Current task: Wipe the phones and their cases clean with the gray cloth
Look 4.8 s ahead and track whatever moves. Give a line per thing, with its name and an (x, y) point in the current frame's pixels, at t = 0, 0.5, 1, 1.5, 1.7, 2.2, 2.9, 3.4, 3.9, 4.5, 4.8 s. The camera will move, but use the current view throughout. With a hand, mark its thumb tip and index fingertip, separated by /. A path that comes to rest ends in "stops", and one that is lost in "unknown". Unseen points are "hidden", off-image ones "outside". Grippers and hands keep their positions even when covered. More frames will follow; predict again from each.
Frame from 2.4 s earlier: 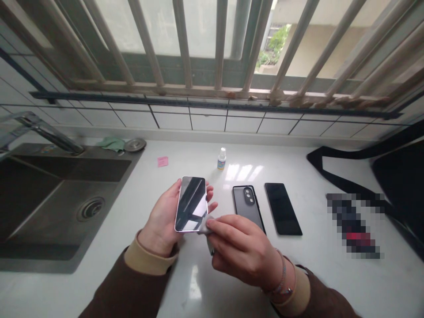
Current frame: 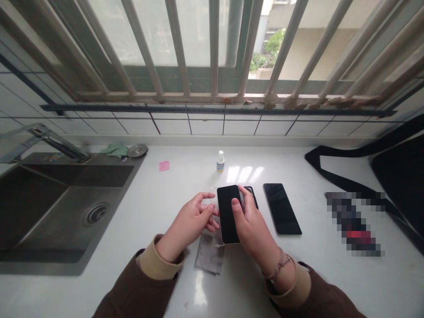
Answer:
smartphone with pale pink edges: (230, 214) (226, 217) (222, 223) (224, 221) (214, 200) (219, 200) (214, 191) (212, 196) (199, 198) (189, 200) (191, 199)
clear phone case: (213, 221) (213, 221) (221, 225) (225, 222) (214, 200) (219, 200) (214, 191) (212, 196) (200, 198) (189, 200) (191, 199)
left hand: (220, 205)/(215, 197) (224, 206)/(227, 205) (219, 203)/(224, 202) (217, 201)/(221, 205) (205, 192)/(207, 193) (209, 194)/(213, 194) (203, 192)/(204, 187) (202, 188)/(206, 187) unknown
right hand: (234, 199)/(238, 187) (230, 206)/(235, 189) (236, 195)/(228, 200) (241, 193)/(221, 209) (239, 198)/(221, 221) (247, 196)/(239, 228) (217, 217)/(217, 239) (231, 205)/(218, 228) (202, 240)/(211, 233) (222, 213)/(222, 214) (225, 211)/(222, 212)

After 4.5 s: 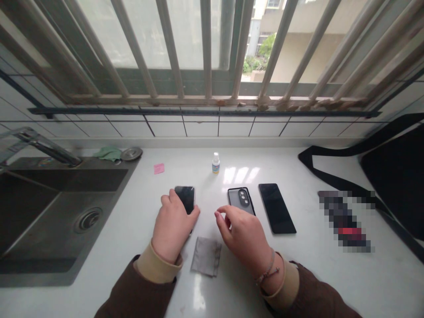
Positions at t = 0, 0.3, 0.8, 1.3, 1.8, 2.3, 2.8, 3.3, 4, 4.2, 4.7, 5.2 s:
clear phone case: (184, 203) (184, 213) stops
black-rimmed translucent phone case: (242, 202) (242, 202) (242, 202) (242, 202) (236, 201) (207, 218) (169, 199) (177, 205) (192, 181) (191, 177) stops
gray cloth: (206, 256) (206, 256) (206, 256) (206, 256) (206, 256) (206, 256) (204, 256) (205, 259) (224, 220) (219, 228) (215, 237) (214, 237)
small white spray bottle: (215, 163) (215, 163) (215, 163) (215, 163) (215, 163) (215, 163) (215, 163) (215, 163) (215, 163) (215, 163) (215, 163) (220, 151)
left hand: (193, 204)/(176, 192) (193, 204)/(178, 200) (193, 205)/(178, 202) (195, 203)/(173, 193) (202, 200)/(185, 182) (209, 205)/(215, 196) (156, 187)/(170, 183) (165, 185)/(183, 183) (184, 189)/(197, 189) (183, 189)/(193, 185) (179, 180)/(175, 183) (222, 155)/(214, 157)
right hand: (218, 215)/(217, 216) (221, 213)/(218, 213) (223, 211)/(224, 201) (227, 210)/(233, 195) (233, 211)/(234, 193) (207, 238)/(211, 207) (204, 247)/(205, 234) (206, 249)/(203, 249) (225, 204)/(222, 208) (220, 211)/(219, 216) (212, 220)/(212, 225) (211, 222)/(210, 224)

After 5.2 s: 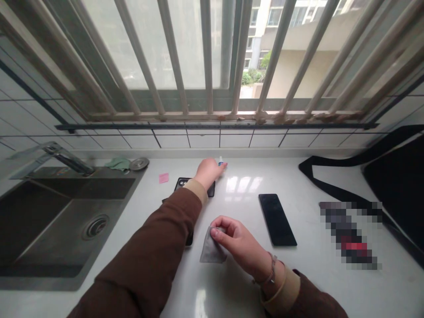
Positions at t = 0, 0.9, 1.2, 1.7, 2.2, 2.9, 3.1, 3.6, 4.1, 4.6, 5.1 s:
black-rimmed translucent phone case: (190, 186) (190, 186) (205, 186) (193, 178) (209, 220) (217, 230) (220, 232) (207, 227) (219, 244) (203, 223) (222, 244)
gray cloth: (213, 246) (214, 247) (215, 247) (217, 241) (217, 230) (227, 217) (230, 203) (205, 231) (218, 208) (202, 240) (221, 208)
left hand: (224, 165)/(216, 167) (221, 171)/(218, 168) (210, 177)/(200, 168) (170, 171)/(170, 169) (209, 189)/(213, 189) (210, 202)/(228, 205) (210, 202)/(229, 204) (199, 199)/(215, 195) (216, 206)/(232, 204) (195, 197)/(208, 192) (217, 207)/(229, 202)
right hand: (210, 231)/(210, 233) (209, 233)/(209, 235) (210, 232)/(210, 235) (216, 225)/(216, 229) (220, 216)/(218, 221) (235, 204)/(231, 207) (236, 207)/(232, 201) (213, 243)/(202, 244) (224, 221)/(213, 216) (211, 248)/(200, 251) (227, 222)/(215, 210)

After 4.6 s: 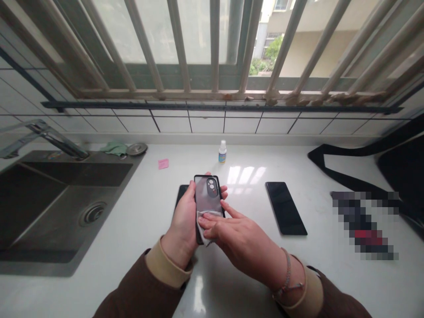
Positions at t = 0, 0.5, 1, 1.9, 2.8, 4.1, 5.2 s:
black-rimmed translucent phone case: (209, 205) (232, 229) (228, 222) (221, 220) (203, 200) (224, 241) (203, 204)
gray cloth: (206, 225) (227, 192) (227, 194) (217, 206) (215, 217) (241, 189) (224, 212)
left hand: (197, 181)/(212, 177) (222, 192)/(236, 187) (217, 188)/(229, 182) (212, 185)/(230, 182) (185, 175)/(202, 171) (231, 201)/(249, 225) (181, 177)/(206, 175)
right hand: (215, 234)/(204, 238) (233, 208)/(220, 195) (237, 205)/(225, 192) (225, 218)/(212, 216) (223, 223)/(212, 223) (247, 192)/(242, 192) (223, 210)/(220, 213)

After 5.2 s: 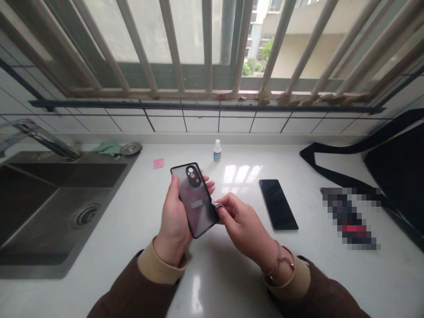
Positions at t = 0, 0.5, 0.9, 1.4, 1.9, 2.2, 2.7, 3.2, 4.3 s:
black-rimmed translucent phone case: (195, 200) (182, 202) (199, 215) (216, 229) (209, 222) (202, 201) (206, 191) (197, 191) (209, 199)
gray cloth: (218, 209) (219, 217) (207, 236) (230, 188) (211, 201) (201, 232) (212, 213) (205, 207) (211, 192)
left hand: (175, 176)/(199, 174) (140, 205)/(177, 175) unknown
right hand: (217, 208)/(214, 210) (216, 204)/(220, 210) (208, 221)/(214, 225) (235, 195)/(230, 187) (223, 214)/(210, 216) (212, 241)/(203, 249) (223, 225)/(208, 223) (215, 216)/(202, 209) (199, 237)/(204, 193)

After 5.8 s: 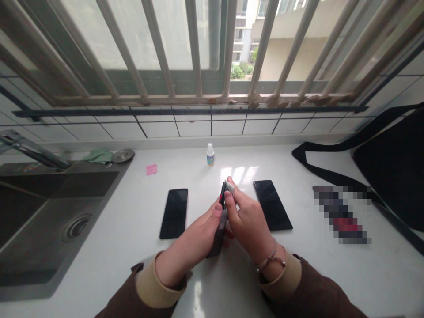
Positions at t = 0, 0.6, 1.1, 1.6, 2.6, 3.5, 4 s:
black-rimmed translucent phone case: (219, 221) (217, 217) (214, 211) (192, 194) (204, 198) (214, 205) (215, 203)
gray cloth: (229, 190) (231, 182) (221, 187) (205, 235) (214, 228) (219, 204) (256, 190)
left hand: (222, 204)/(229, 200) (210, 195)/(232, 203) (203, 191)/(223, 190) (177, 183)/(199, 179) (215, 203)/(202, 185) (224, 230)/(208, 199) (236, 215)/(221, 194)
right hand: (227, 195)/(224, 179) (240, 188)/(233, 173) (224, 199)/(211, 188) (216, 220)/(201, 218) (223, 218)/(216, 226) (226, 200)/(224, 209) (262, 177)/(254, 186)

